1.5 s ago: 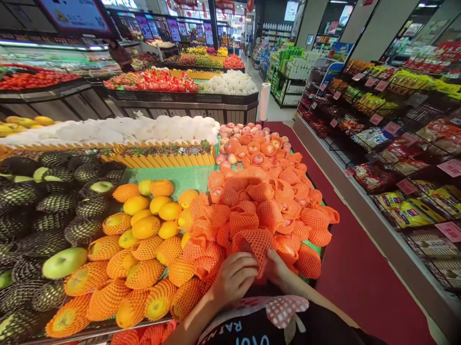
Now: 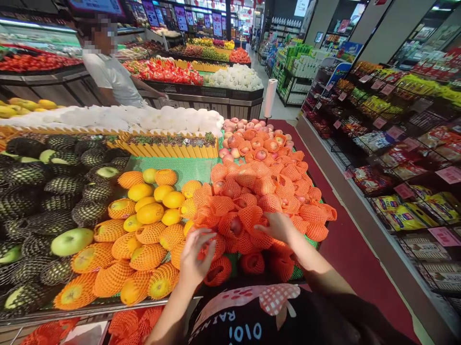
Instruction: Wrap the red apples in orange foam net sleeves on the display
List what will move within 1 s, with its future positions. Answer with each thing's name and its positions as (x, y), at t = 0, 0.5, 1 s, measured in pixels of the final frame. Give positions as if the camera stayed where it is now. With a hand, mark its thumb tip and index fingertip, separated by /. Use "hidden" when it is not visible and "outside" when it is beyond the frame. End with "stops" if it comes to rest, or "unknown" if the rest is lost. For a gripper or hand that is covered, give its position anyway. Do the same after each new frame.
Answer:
orange foam net sleeve: (254, 222) (233, 242) (235, 248)
left hand: (205, 241)/(210, 237) (238, 251)/(236, 253) (236, 253)/(236, 260)
right hand: (260, 229)/(269, 226) (240, 248)/(246, 254) (241, 263)/(250, 253)

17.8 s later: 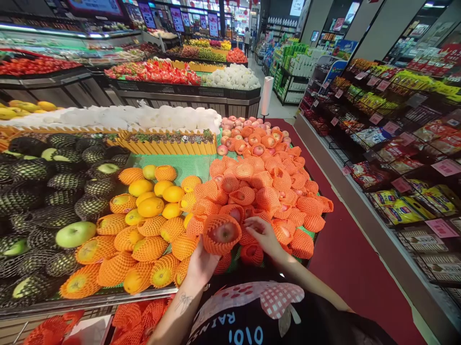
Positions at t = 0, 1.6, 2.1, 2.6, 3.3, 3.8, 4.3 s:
orange foam net sleeve: (220, 237) (235, 155) (217, 167) stops
orange foam net sleeve: (207, 192) (207, 192) (207, 192) (206, 198) (240, 231) (243, 237) (254, 227)
left hand: (202, 233)/(214, 224) (197, 230)/(202, 232) (178, 226)/(185, 231) (162, 240)/(171, 243) (246, 243)/(242, 244) (243, 261)/(255, 260) (239, 249)/(247, 250)
right hand: (244, 228)/(243, 223) (234, 159)/(234, 146) (222, 158)/(216, 151) (206, 192)/(207, 195) (246, 255)/(244, 255) (255, 234)/(258, 225) unknown

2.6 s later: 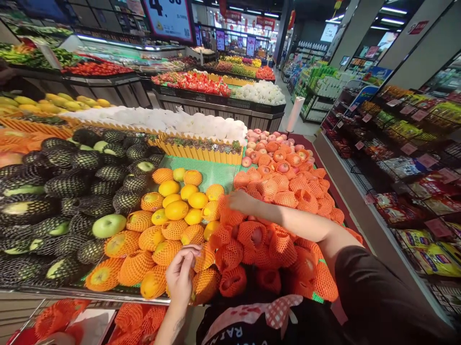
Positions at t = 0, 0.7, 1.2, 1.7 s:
orange foam net sleeve: (229, 210) (264, 255) (266, 263) (278, 253)
left hand: (190, 252)/(196, 257) (271, 272)/(266, 272) (267, 294)/(281, 295) (265, 279)/(271, 280)
right hand: (232, 205)/(232, 208) (275, 288)/(272, 288) (281, 263)/(284, 253) unknown

